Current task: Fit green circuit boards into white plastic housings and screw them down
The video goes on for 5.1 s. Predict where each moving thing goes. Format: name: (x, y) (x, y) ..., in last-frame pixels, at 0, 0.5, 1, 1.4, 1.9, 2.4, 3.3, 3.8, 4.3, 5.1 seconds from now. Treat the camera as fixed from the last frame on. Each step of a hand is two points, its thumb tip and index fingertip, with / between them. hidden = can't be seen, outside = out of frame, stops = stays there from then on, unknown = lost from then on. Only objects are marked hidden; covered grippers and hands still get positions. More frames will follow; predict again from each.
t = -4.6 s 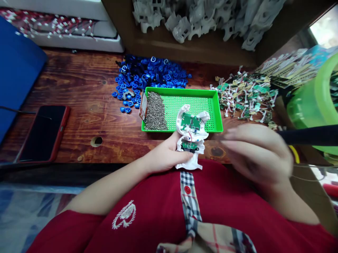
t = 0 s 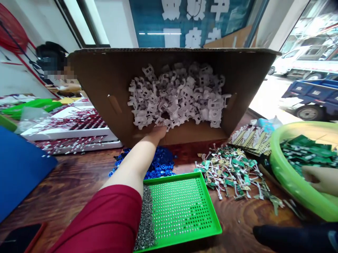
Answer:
white plastic housing: (165, 124) (169, 129) (179, 162) outside outside outside outside outside outside outside
large green circuit board: hidden hidden hidden (175, 221) (171, 225) (163, 234) (147, 237) (137, 251) (144, 245) (147, 241)
left hand: (169, 131)/(168, 127) (171, 129)/(170, 125) (188, 167)/(183, 161) (183, 247)/(173, 214) outside/(171, 224) (166, 246)/(166, 221) (150, 245)/(154, 227) outside/(142, 245) outside/(148, 229) outside/(147, 236)

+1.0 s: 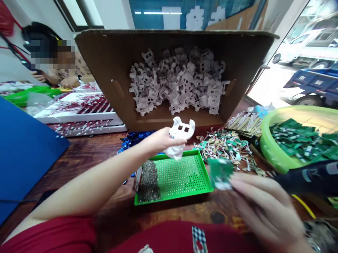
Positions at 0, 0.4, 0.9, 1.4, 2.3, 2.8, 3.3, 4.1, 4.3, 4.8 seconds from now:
white plastic housing: (178, 136) (170, 194) (169, 198) (164, 212) (149, 217) (139, 223) (146, 217) (148, 215) (148, 215) (148, 212)
large green circuit board: hidden (175, 178) (172, 182) (165, 189) (153, 191) (145, 199) (150, 196) (152, 194) stops
left hand: (187, 141)/(182, 139) (181, 194)/(174, 175) (178, 202)/(172, 183) (169, 193)/(168, 181) (156, 194)/(159, 186) (148, 223)/(150, 195) (160, 235)/(154, 187) (166, 226)/(154, 190) (166, 224)/(151, 189) (166, 222)/(150, 189)

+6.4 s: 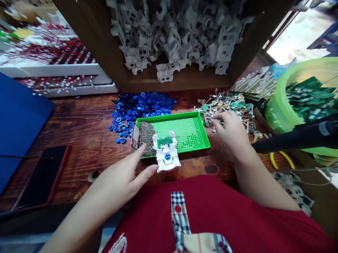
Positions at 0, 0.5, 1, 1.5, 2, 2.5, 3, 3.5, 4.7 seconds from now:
small green circuit board with wire: (213, 122) (195, 141) (190, 150) (192, 163) (188, 171) (174, 170) (187, 140) (185, 141) (170, 148)
small black plastic piece: hidden hidden hidden hidden hidden hidden hidden (115, 101) (164, 151)
left hand: (154, 169)/(146, 143) (188, 143)/(189, 135) (184, 155)/(182, 148) (184, 170)/(187, 166) (184, 169)/(186, 174) (162, 162)/(173, 156) (116, 112)/(120, 110) (119, 103)/(117, 104) (172, 158)/(175, 146)
right hand: (213, 121)/(214, 119) (203, 145)/(203, 140) (195, 155)/(194, 150) (195, 172)/(195, 162) (186, 174)/(173, 165) (179, 178)/(167, 166) (189, 150)/(187, 137) (188, 148)/(186, 138) (176, 156)/(172, 147)

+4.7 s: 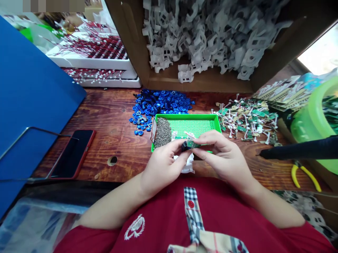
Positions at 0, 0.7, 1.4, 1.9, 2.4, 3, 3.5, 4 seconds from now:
white plastic housing: (184, 159) (184, 159) (184, 159) (184, 159) (184, 159) (183, 156) (183, 150) (181, 150)
large green circuit board: hidden hidden hidden hidden hidden (179, 142) (185, 137) (182, 137)
small green circuit board with wire: (191, 144) (190, 146) (190, 141) (189, 139) (186, 139) (187, 147) (184, 161) (180, 160)
small black plastic piece: (184, 146) (183, 148) (184, 139) (183, 137) (180, 139) (184, 147) (180, 160) (178, 161)
left hand: (191, 154)/(194, 143) (192, 155)/(193, 153) (191, 145)/(191, 141) (190, 144)/(191, 138) (190, 143)/(185, 134) (186, 172)/(190, 160) (187, 177)/(187, 153) (185, 167)/(186, 149)
right hand: (196, 152)/(194, 144) (195, 154)/(192, 144) (197, 154)/(193, 137) (195, 152)/(191, 135) (188, 155)/(187, 136) (190, 156)/(186, 141) (191, 170)/(185, 155) (190, 173)/(182, 159)

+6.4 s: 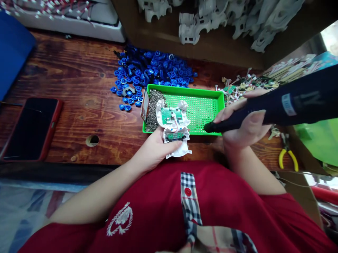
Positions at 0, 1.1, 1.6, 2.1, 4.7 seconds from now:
black electric screwdriver: (283, 105) hidden (249, 125) (273, 113) (265, 119)
left hand: (187, 142)/(183, 126) (186, 137)/(182, 119) (186, 136)/(180, 117) (186, 136)/(182, 124) (185, 135)/(182, 118)

